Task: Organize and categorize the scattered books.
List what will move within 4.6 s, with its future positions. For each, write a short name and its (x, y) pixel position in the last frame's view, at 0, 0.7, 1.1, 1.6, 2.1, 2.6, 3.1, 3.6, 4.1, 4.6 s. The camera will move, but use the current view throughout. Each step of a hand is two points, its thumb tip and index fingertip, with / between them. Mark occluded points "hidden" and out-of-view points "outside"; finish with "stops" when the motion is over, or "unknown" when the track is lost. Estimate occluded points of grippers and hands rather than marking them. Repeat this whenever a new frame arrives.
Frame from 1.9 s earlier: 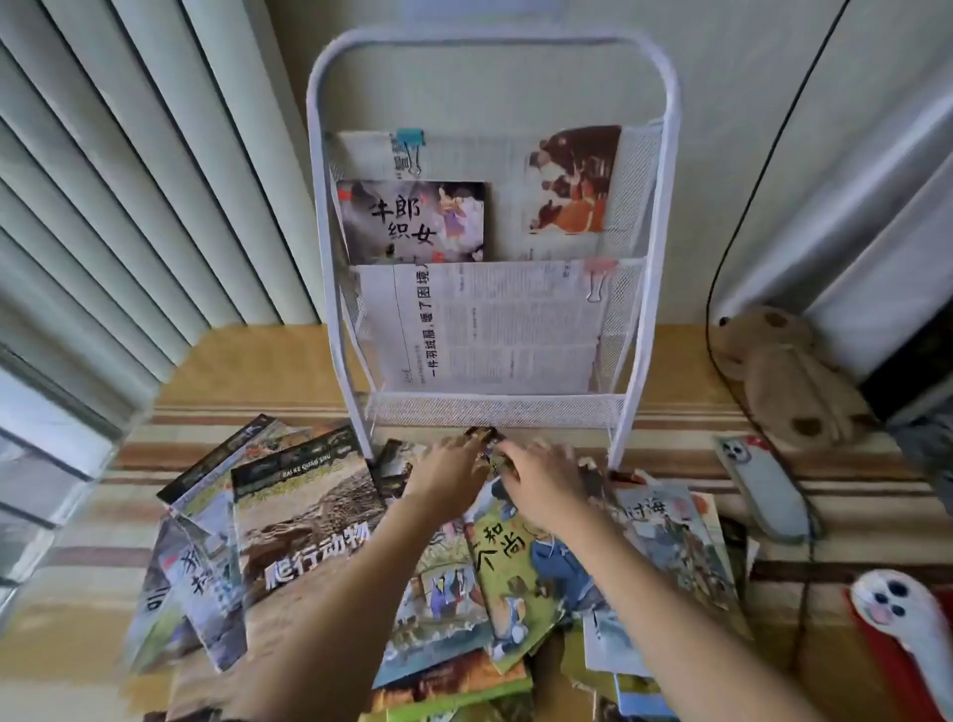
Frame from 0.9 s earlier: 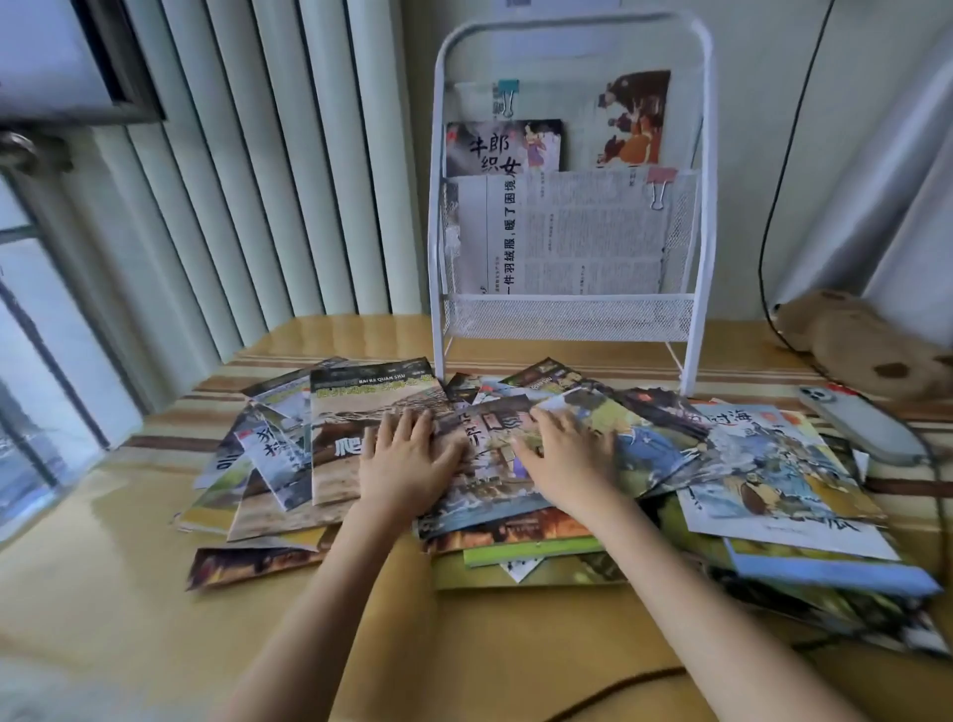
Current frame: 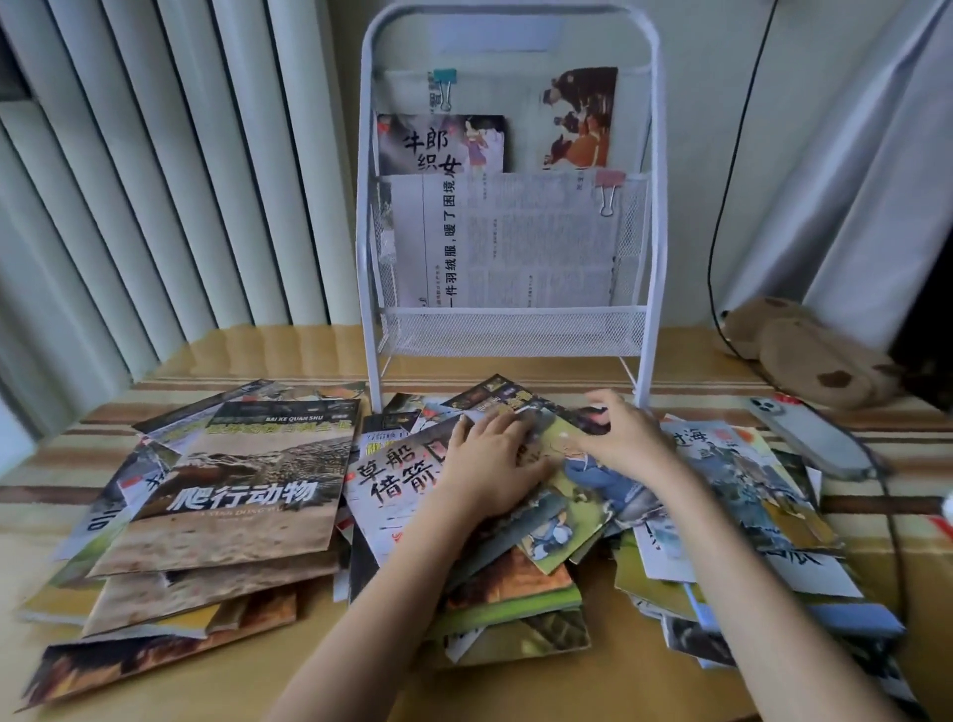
green Three Monks picture book: (584, 491) (552, 468) (570, 450) (507, 428) (531, 455) (526, 456) (527, 456) (521, 446) (504, 461) (497, 451)
dark Chang'e picture book: hidden hidden hidden (627, 447) (627, 447) (665, 480) (668, 437) (650, 366) (563, 349) (587, 313)
blue Eight Immortals picture book: (737, 484) (737, 484) (737, 484) (737, 484) (705, 487) (725, 506) (729, 497) (712, 442) (643, 435) (619, 414)
Straw Boats Borrow Arrows picture book: (424, 499) (437, 510) (425, 553) stops
left hand: (559, 454)/(532, 417) (486, 440)/(479, 408) (505, 417)/(473, 372) (484, 431)/(450, 379) (497, 458)/(507, 391) (500, 461)/(505, 403) (498, 458)/(506, 405) (483, 452)/(493, 422) (457, 361)/(513, 399) (426, 357)/(483, 387)
right hand: (559, 430)/(585, 396) (584, 420)/(606, 403) (604, 401)/(628, 395) (662, 420)/(660, 409) (675, 455)/(739, 431) (684, 470)/(756, 427) (701, 417)/(702, 422) (683, 332)/(686, 332) (624, 318)/(616, 330) (663, 312)/(663, 302)

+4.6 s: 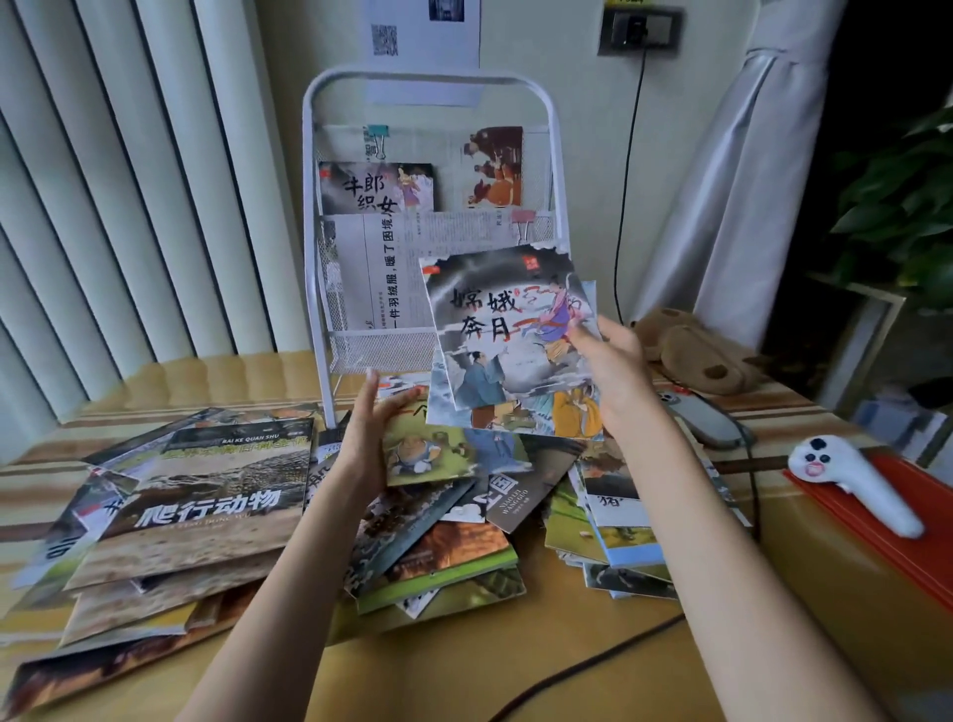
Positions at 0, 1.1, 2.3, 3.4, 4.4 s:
dark Chang'e picture book: (506, 325) (358, 386) (397, 377) (401, 377) (401, 388)
Havoc in Heaven picture book: hidden (464, 505) (464, 505) (464, 505) (491, 569)
left hand: (377, 369)/(429, 393) (347, 379)/(336, 380) (389, 372)/(383, 369) (396, 396)/(376, 388) (356, 388)/(349, 401)
right hand: (566, 322)/(567, 314) (425, 395)/(419, 401) (436, 406)/(450, 394) (455, 444)/(456, 454) (382, 510)/(388, 482)

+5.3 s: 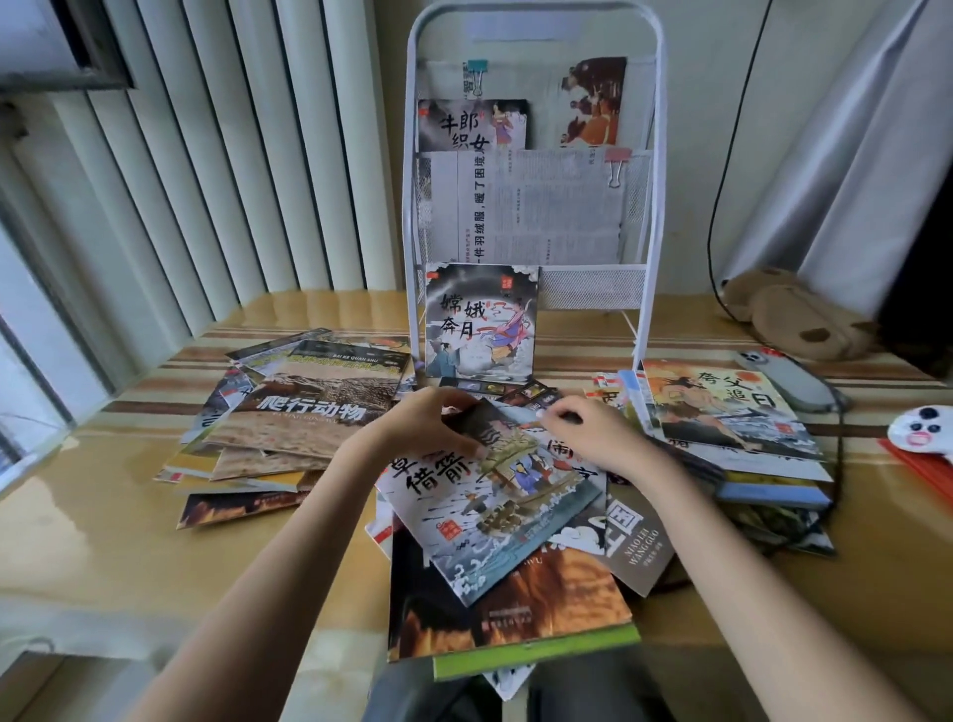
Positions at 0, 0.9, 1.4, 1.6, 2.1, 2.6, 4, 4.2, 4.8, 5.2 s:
Straw Boats Borrow Arrows picture book: (488, 499) (537, 464) (533, 457) (527, 457) (541, 430) (529, 435) hidden hidden hidden hidden
Havoc in Heaven picture book: (581, 521) (581, 521) (541, 468) (539, 446) (548, 410) (538, 400) (518, 377) (493, 379) hidden hidden
Kuafu Chases the Sun picture book: (725, 409) (725, 409) (725, 409) (725, 409) (744, 407) (553, 357) (504, 443) hidden hidden hidden
Pigsy Eats Watermelon picture book: (752, 459) (752, 459) (752, 459) (752, 459) (752, 459) (752, 459) (505, 342) (500, 406) (500, 335) (472, 283)
left hand: (484, 449)/(480, 401) (481, 388)/(481, 362) (512, 381)/(503, 332) (514, 407)/(512, 395) (500, 384)/(486, 334) (495, 381)/(513, 365) (492, 350)/(523, 368) (492, 362)/(497, 355) (479, 353)/(447, 288) (429, 322)/(428, 293)
right hand: (533, 412)/(540, 417) (588, 426)/(551, 374) (579, 422)/(577, 389) (578, 415)/(577, 391) (644, 400)/(679, 377) (564, 360)/(556, 381) (515, 357)/(497, 337) (497, 353)/(491, 337) (525, 343)/(533, 338) (527, 333)/(536, 321)

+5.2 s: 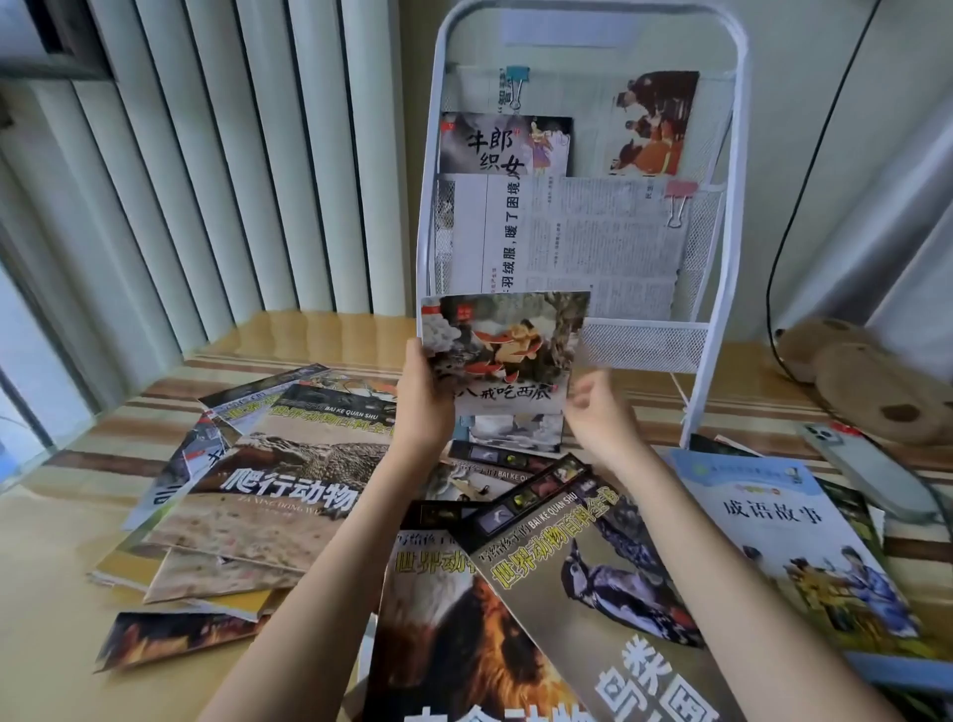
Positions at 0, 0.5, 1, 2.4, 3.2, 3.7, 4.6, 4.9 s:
Pigsy Eats Watermelon picture book: (502, 354) (493, 367) (510, 375) stops
bird encyclopedia with woodpecker cover: (618, 603) (618, 603) (618, 603) (612, 659) outside (424, 599) (282, 464) (369, 350)
carnivore encyclopedia with lion cover: (454, 633) (454, 633) (454, 633) (454, 633) (454, 633) (451, 675) (359, 567) (411, 146)
left hand: (441, 382)/(443, 348) (444, 387)/(430, 366) (458, 409)/(442, 377) (504, 540)/(509, 471) (366, 518)/(335, 564) (347, 428)/(348, 432) (260, 414)/(235, 394) (324, 362)/(297, 312)
right hand: (560, 400)/(570, 383) (520, 440)/(536, 452) (552, 432)/(571, 419) (549, 495)/(584, 451) (488, 526)/(533, 468) (466, 488)/(518, 462) (369, 405)/(415, 389) (453, 317)/(468, 307)

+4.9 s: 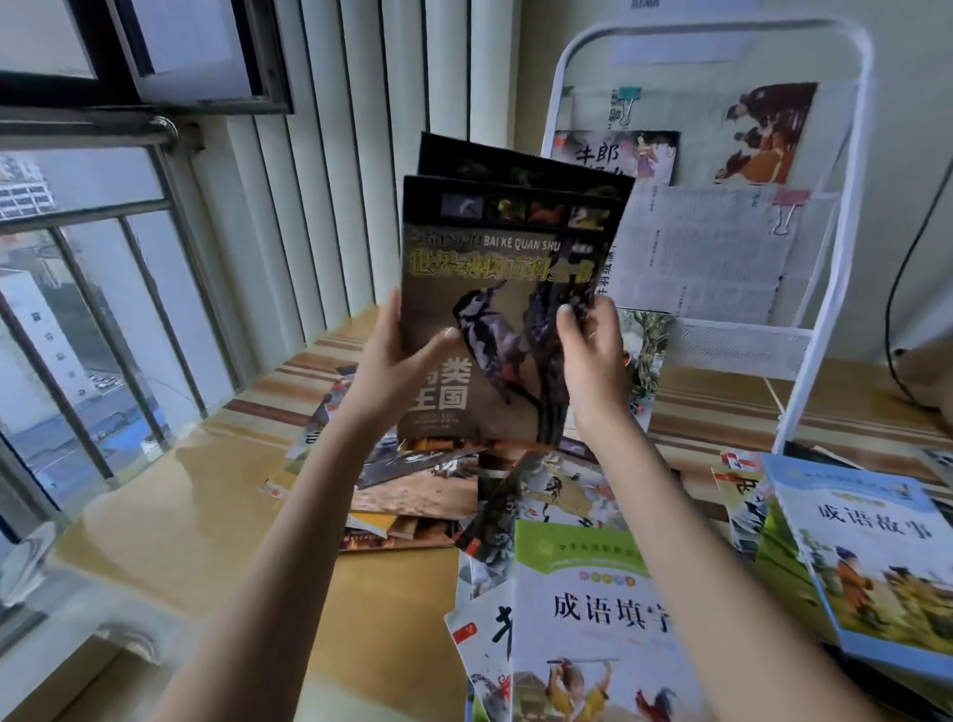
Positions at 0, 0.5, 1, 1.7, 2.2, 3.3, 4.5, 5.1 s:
bird encyclopedia with woodpecker cover: (499, 320) (637, 313) (724, 325) (759, 371) stops
blue idiom stories book: (871, 558) (871, 558) (871, 558) (871, 558) (871, 558) (905, 647) (880, 640) (645, 561)
green idiom crossword book: (596, 625) (596, 625) (596, 625) (596, 625) (596, 625) (596, 625) (602, 539) (600, 638)
left hand: (454, 332)/(436, 291) (598, 347)/(572, 301) (693, 351)/(669, 326) (720, 379)/(696, 351) (699, 414)/(680, 406) (740, 562)/(723, 502) (606, 468)/(601, 438) (557, 424)/(553, 409)
right hand: (559, 304)/(569, 298) (690, 337)/(709, 328) (790, 438)/(793, 459) (800, 424)/(812, 439) (817, 439)/(828, 440) (795, 485)/(813, 462) (799, 469)/(816, 460) (659, 453)/(670, 439)

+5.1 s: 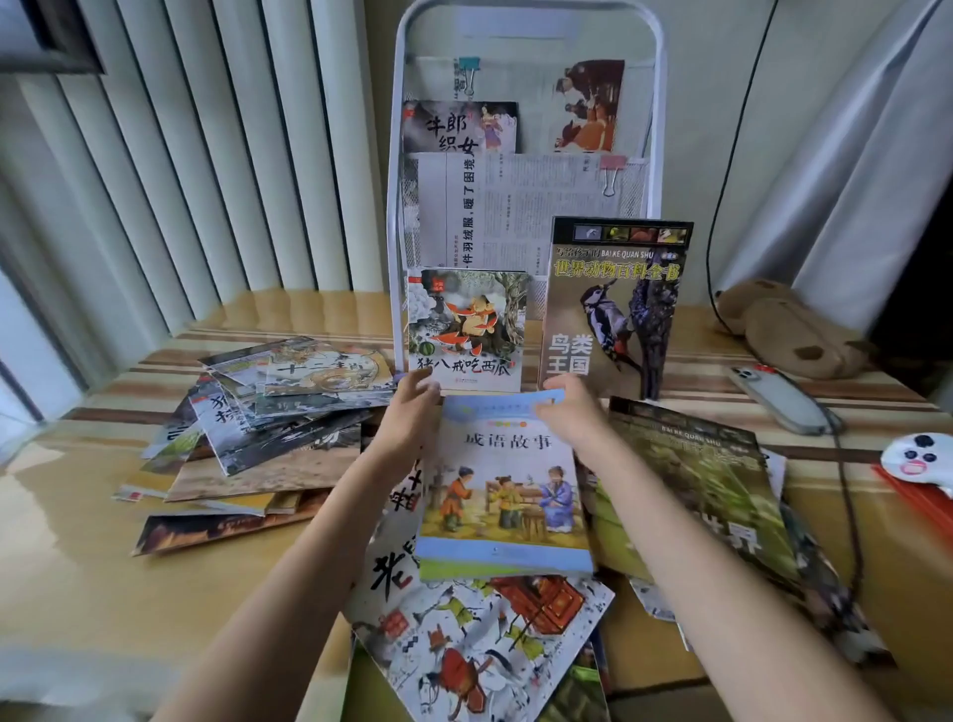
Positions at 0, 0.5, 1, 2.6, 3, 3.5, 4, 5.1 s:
blue idiom stories book: (503, 484) (486, 468) (456, 408) (300, 332) (280, 309) (326, 326) (304, 333) (304, 333)
green idiom crossword book: (499, 570) (505, 567) (473, 517) (304, 363) (328, 350) (384, 334) (362, 350) hidden
Chinese zodiac picture book: (325, 372) (325, 372) (325, 372) (325, 372) (325, 372) (325, 372) (262, 450) (408, 388)
left hand: (436, 383)/(434, 371) (456, 413)/(455, 401) (376, 305)/(402, 322) (245, 335)/(252, 334) (255, 320)/(263, 328) (281, 336)/(233, 293) (177, 408)/(155, 413) (357, 397)/(376, 431)
right hand: (529, 396)/(539, 384) (504, 397)/(524, 370) (469, 382)/(478, 369) (316, 321)/(313, 337) (298, 310)/(303, 289) (363, 370)/(321, 345) (260, 435)/(303, 379) (450, 397)/(470, 363)

